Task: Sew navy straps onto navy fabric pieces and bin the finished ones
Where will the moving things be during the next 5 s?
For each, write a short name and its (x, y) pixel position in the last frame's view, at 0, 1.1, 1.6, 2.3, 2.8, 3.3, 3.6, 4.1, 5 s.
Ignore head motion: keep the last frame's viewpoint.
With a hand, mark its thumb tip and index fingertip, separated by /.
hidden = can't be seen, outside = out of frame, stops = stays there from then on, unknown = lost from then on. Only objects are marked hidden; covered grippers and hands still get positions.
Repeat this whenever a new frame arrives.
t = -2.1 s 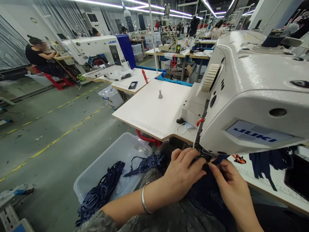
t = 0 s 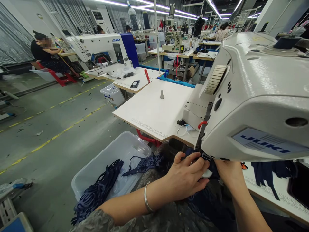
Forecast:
navy lace garment piece: (205, 197) (200, 199) (201, 195) (194, 193) (202, 193) (204, 191) (200, 194) (198, 195) (202, 190)
navy strap: (212, 164) (222, 165) (222, 167) hidden hidden hidden hidden hidden hidden
left hand: (207, 179)/(209, 163) (208, 180)/(209, 165) (202, 179)/(206, 170) (151, 158)/(155, 160) (197, 197)/(191, 192) (199, 201)/(194, 192) (201, 210)/(195, 189) (200, 174)/(204, 169) (200, 176)/(212, 174)

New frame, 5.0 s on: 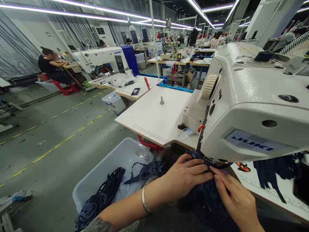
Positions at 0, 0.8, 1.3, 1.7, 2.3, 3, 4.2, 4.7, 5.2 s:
navy lace garment piece: (205, 193) (211, 194) (211, 193) (210, 192) (208, 191) (215, 195) (212, 194) stops
left hand: (202, 178)/(214, 176) (201, 172)/(208, 165) (201, 172)/(208, 165) (201, 173)/(208, 164) (199, 170)/(205, 163) (215, 190)/(210, 167) (205, 180)/(210, 167) stops
right hand: (216, 178)/(211, 168) (214, 160)/(222, 172) (214, 161)/(223, 172) (213, 161)/(226, 174) (213, 161)/(220, 172) (215, 163)/(217, 163) (214, 161)/(217, 165) (215, 161)/(218, 166) (214, 162)/(215, 165)

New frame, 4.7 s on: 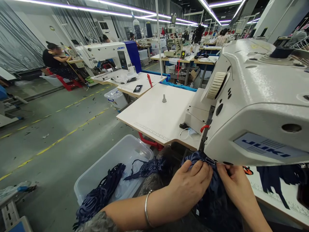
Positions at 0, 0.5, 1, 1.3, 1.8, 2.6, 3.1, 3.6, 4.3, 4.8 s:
navy lace garment piece: (213, 195) (212, 196) (212, 194) (213, 197) (240, 230) (217, 206) (214, 207) (211, 201) (209, 201) (213, 202)
navy strap: hidden hidden hidden hidden hidden (279, 177) (234, 181) (227, 166) (225, 166) (218, 164)
left hand: (206, 182)/(212, 168) (206, 182)/(212, 168) (203, 179)/(209, 166) (205, 181)/(212, 169) outside/(236, 202) (210, 172)/(214, 170) (217, 186)/(218, 178) (210, 179)/(213, 176) (208, 184)/(213, 178) (215, 185)/(214, 173)
right hand: (217, 163)/(221, 167) (216, 164)/(218, 166) (218, 162)/(219, 163) (222, 167)/(214, 165) (250, 206)/(243, 209) (278, 165)/(281, 174) (231, 173)/(228, 174) (220, 165)/(225, 172) (218, 164)/(222, 171) (218, 158)/(215, 157)

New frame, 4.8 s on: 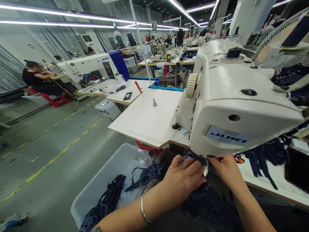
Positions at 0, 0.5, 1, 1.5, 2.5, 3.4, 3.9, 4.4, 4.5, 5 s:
navy lace garment piece: (205, 197) (206, 194) (208, 195) (203, 196) (206, 197) (201, 195) (206, 199) (215, 203) (215, 201) (206, 197)
navy strap: (209, 159) (207, 161) (207, 161) hidden hidden hidden (212, 163) (223, 168) (224, 165) (217, 163)
left hand: (206, 179)/(205, 169) (207, 176)/(205, 164) (207, 176)/(205, 164) (202, 173)/(200, 162) (207, 177)/(204, 162) (203, 176)/(200, 162) (204, 178)/(206, 165) (219, 224)/(209, 192) (220, 225)/(203, 199) (215, 222)/(205, 212)
right hand: (208, 153)/(206, 152) (203, 147)/(200, 143) (203, 148)/(200, 145) (200, 147)/(197, 143) (204, 150)/(200, 148) (205, 149)/(203, 144) (207, 182)/(205, 176) (220, 184)/(221, 192) (222, 180)/(220, 186) (211, 184)/(208, 185)

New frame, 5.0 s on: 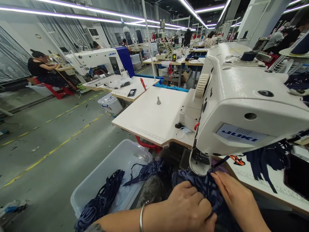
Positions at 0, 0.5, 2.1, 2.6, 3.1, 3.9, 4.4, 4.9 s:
navy lace garment piece: (208, 193) (204, 195) (211, 186) (217, 183) (200, 184) (200, 176) stops
left hand: (216, 216)/(206, 207) (199, 175)/(206, 166) (208, 175)/(206, 161) (223, 204)/(211, 166) (170, 168)/(176, 158) (194, 174)/(205, 168) (189, 171)/(203, 164) (190, 170)/(204, 163)
right hand: (213, 182)/(210, 183) (204, 160)/(211, 162) (243, 177)/(242, 174) unknown

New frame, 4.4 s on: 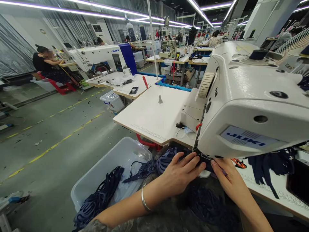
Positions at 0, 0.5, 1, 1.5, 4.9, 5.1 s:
navy lace garment piece: (200, 177) (199, 178) (199, 177) (200, 177) (202, 204) (202, 204)
left hand: (189, 171)/(204, 165) (190, 171)/(205, 164) (191, 172)/(204, 165) (192, 172)/(204, 164) (185, 157)/(184, 162) (202, 172)/(201, 178)
right hand: (212, 163)/(205, 153) (212, 162)/(205, 158) (211, 163)/(205, 157) (212, 163)/(206, 161) (220, 183)/(219, 173) (211, 184)/(207, 175)

